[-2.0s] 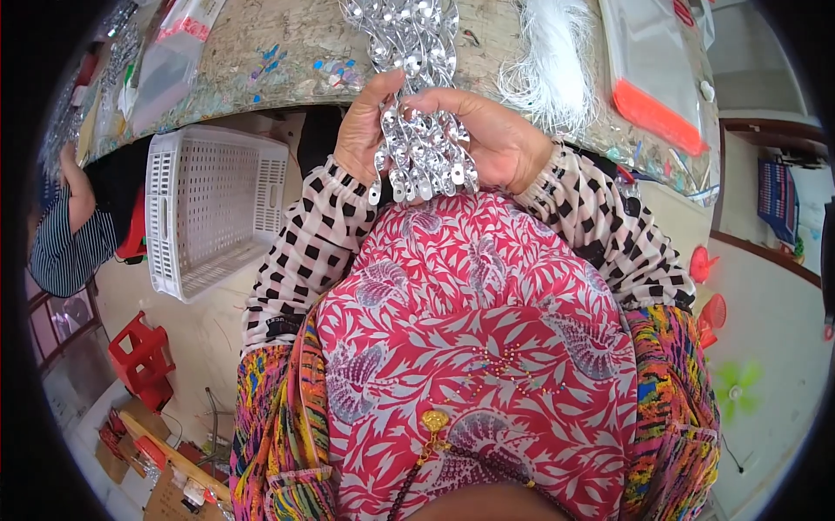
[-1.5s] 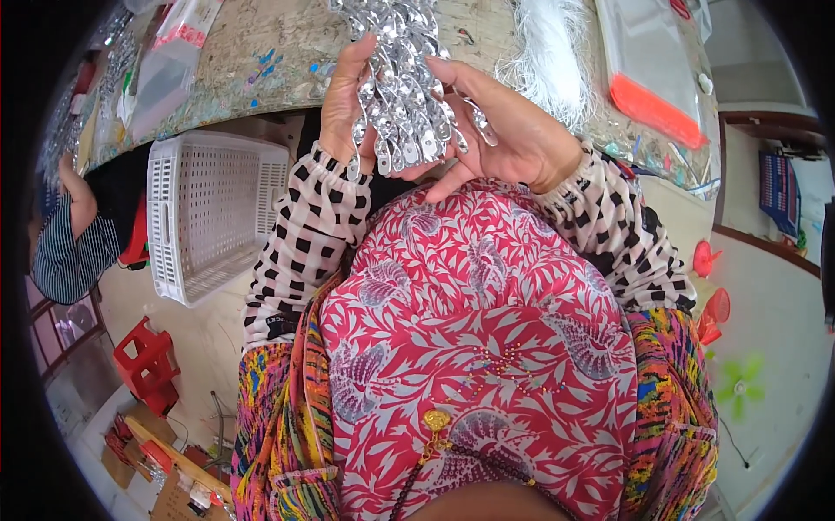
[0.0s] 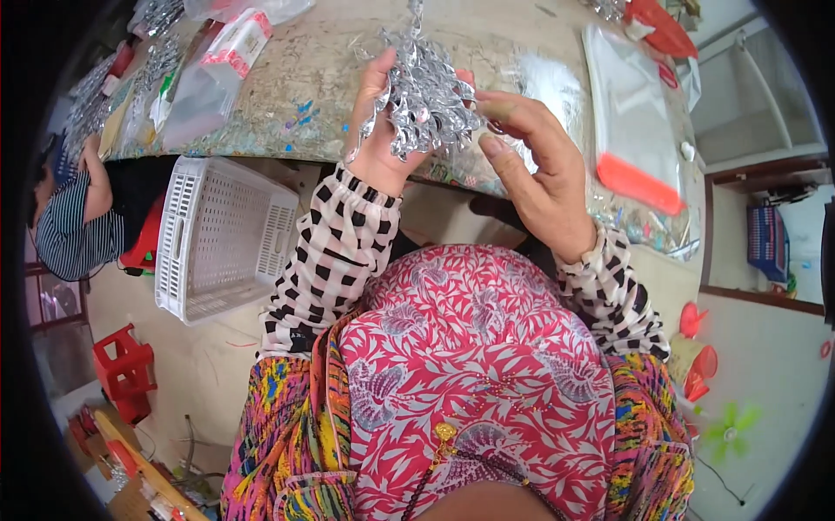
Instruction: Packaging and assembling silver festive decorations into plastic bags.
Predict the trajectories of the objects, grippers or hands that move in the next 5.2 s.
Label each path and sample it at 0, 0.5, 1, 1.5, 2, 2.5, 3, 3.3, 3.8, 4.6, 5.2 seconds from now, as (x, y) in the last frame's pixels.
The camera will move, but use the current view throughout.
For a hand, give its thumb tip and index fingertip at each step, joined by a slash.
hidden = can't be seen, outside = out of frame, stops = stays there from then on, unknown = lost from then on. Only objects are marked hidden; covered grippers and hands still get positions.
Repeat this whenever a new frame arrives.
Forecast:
bunch of silver twisted ornaments: (423, 94) (430, 73) (436, 66) (462, 55) (459, 56) (454, 57) (465, 59) (468, 60) (469, 59) (460, 66) (467, 66)
left hand: (383, 51)/(437, 56) (393, 31)/(454, 38) (397, 21)/(456, 32) (421, 11)/(490, 24) (420, 14)/(491, 29) (431, 14)/(480, 27) (431, 14)/(494, 32) (435, 18)/(498, 35) (436, 18)/(501, 37) (428, 23)/(490, 41) (435, 22)/(491, 37)
right hand: (490, 145)/(480, 110) (507, 105)/(492, 79) (521, 90)/(504, 65) (534, 113)/(530, 70) (546, 115)/(537, 75) (545, 114)/(532, 84) (540, 134)/(544, 99) (537, 131)/(545, 100) (545, 131)/(544, 102) (522, 142)/(530, 122) (544, 125)/(552, 100)

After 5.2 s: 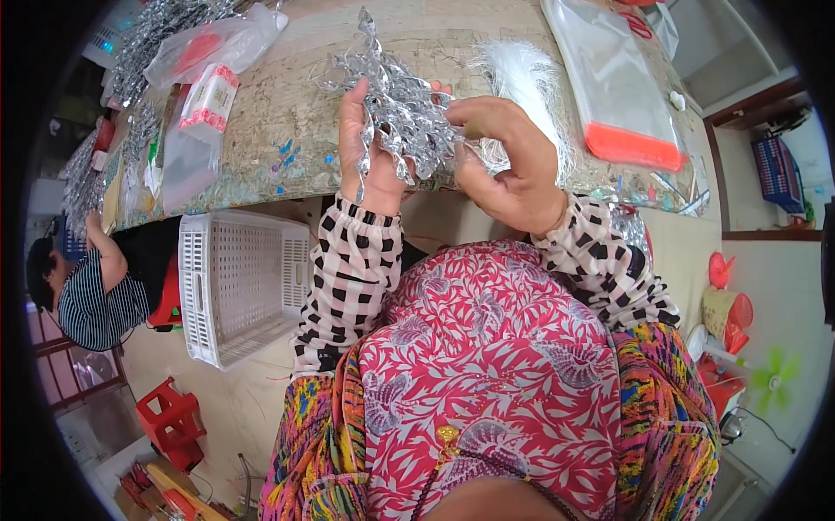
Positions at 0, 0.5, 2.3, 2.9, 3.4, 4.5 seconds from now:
bunch of silver twisted ornaments: (399, 111) (391, 116) (391, 120) (401, 120) (408, 117) (409, 124)
left hand: (359, 79)/(415, 75) (352, 84)/(409, 78) (353, 89)/(414, 86) (366, 89)/(416, 90) (371, 88)/(407, 85) (381, 95)/(422, 91)
right hand: (466, 155)/(463, 133) (455, 163)/(439, 143) (448, 169)/(417, 136) (447, 162)/(432, 137) (455, 142)/(447, 119) (464, 158)/(448, 136)

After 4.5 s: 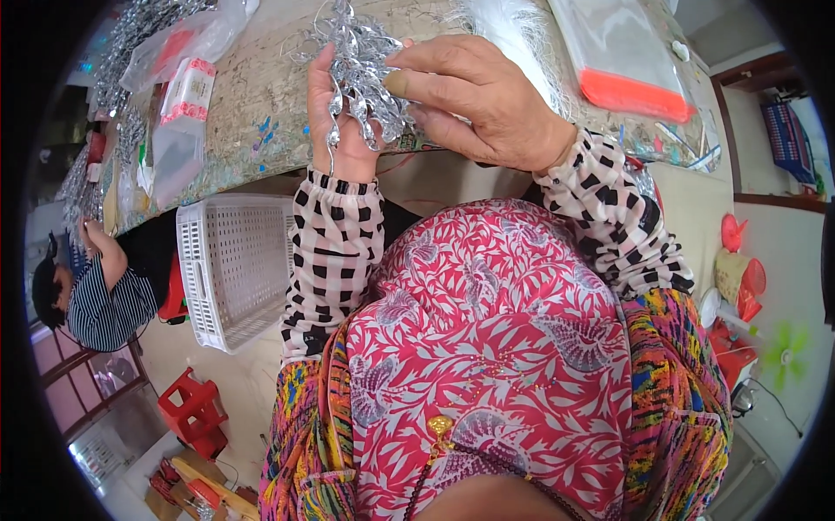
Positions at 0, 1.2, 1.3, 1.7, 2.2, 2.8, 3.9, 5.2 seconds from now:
bunch of silver twisted ornaments: (361, 78) (363, 74) (364, 72) (363, 72) (354, 79) (322, 103) (320, 66) (334, 81)
left hand: (324, 51)/(372, 38) (328, 49)/(372, 36) (329, 47)/(372, 35) (326, 47)/(364, 34) (316, 57)/(360, 44) (331, 127)/(353, 117) (323, 112)/(281, 95) (314, 92)/(271, 78)
right hand: (424, 107)/(396, 81) (436, 117)/(406, 87) (438, 115)/(406, 86) (440, 117)/(409, 91) (422, 138)/(393, 108) (308, 82)/(336, 78) (315, 54)/(341, 86) (358, 63)/(360, 68)

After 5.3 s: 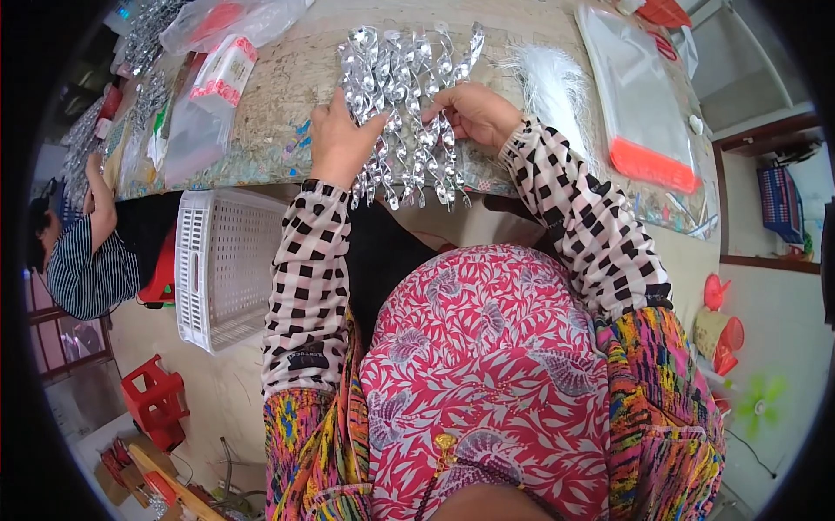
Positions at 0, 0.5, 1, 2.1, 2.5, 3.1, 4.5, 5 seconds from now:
bunch of silver twisted ornaments: (402, 115) (398, 115) (396, 122) (388, 115) (390, 90) (357, 109) stops
smaller bunch of silver twisted ornaments: hidden hidden hidden (452, 124) (474, 113) (458, 112) (443, 120) (447, 126)
left hand: (385, 119)/(343, 94) (390, 135)/(347, 101) (394, 160)/(381, 131) (395, 151)/(389, 123) (425, 123)/(421, 91) (415, 107)/(399, 76) (433, 111)/(428, 100) (434, 120)/(421, 102)
right hand: (431, 106)/(429, 109) (445, 99)/(440, 106) (407, 125)/(435, 97) (443, 120)/(464, 77) (462, 101)/(455, 101) (444, 99)/(435, 100) (468, 87)/(452, 93) (467, 96)/(458, 102)

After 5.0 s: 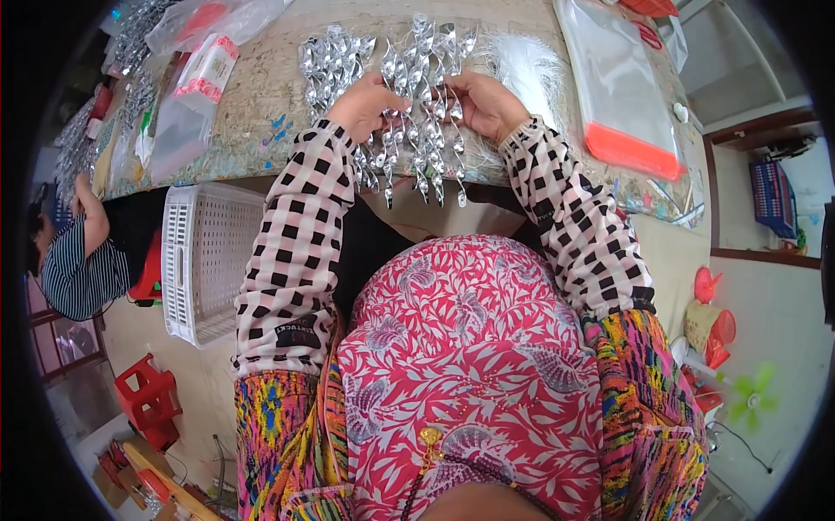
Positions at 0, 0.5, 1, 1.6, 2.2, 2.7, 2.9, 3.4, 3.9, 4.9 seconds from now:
left hand: (411, 100)/(399, 83) (409, 101)/(389, 80) (406, 106)/(405, 86) (396, 99)/(397, 84) (401, 97)/(396, 83) (390, 83)/(405, 89) (389, 84)/(403, 85) (393, 61)/(409, 76) (401, 78)/(398, 84) (324, 127)/(295, 103)
right hand: (446, 76)/(437, 83) (427, 86)/(426, 86) (421, 100)/(420, 85) (414, 111)/(411, 83) (424, 109)/(420, 95) (424, 106)/(421, 93) (423, 103)/(423, 88) (404, 92)/(407, 81) (395, 107)/(420, 70) (395, 93)/(413, 59)

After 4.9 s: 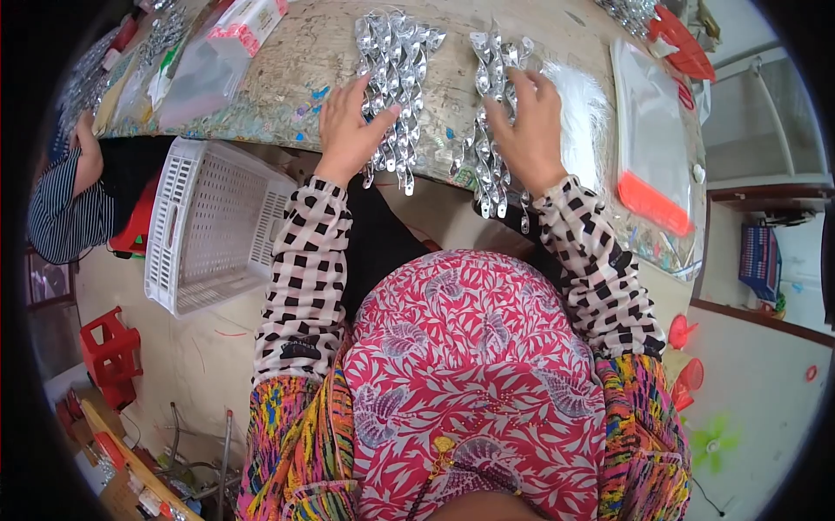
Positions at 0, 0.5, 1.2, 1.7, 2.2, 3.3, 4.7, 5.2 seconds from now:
left hand: (393, 111)/(364, 76) (407, 121)/(374, 77) (403, 125)/(369, 77) unknown
right hand: (486, 101)/(512, 73) (424, 112)/(440, 80) (432, 114)/(437, 89) (444, 111)/(445, 86) (446, 113)/(433, 96) (430, 118)/(425, 98) stops

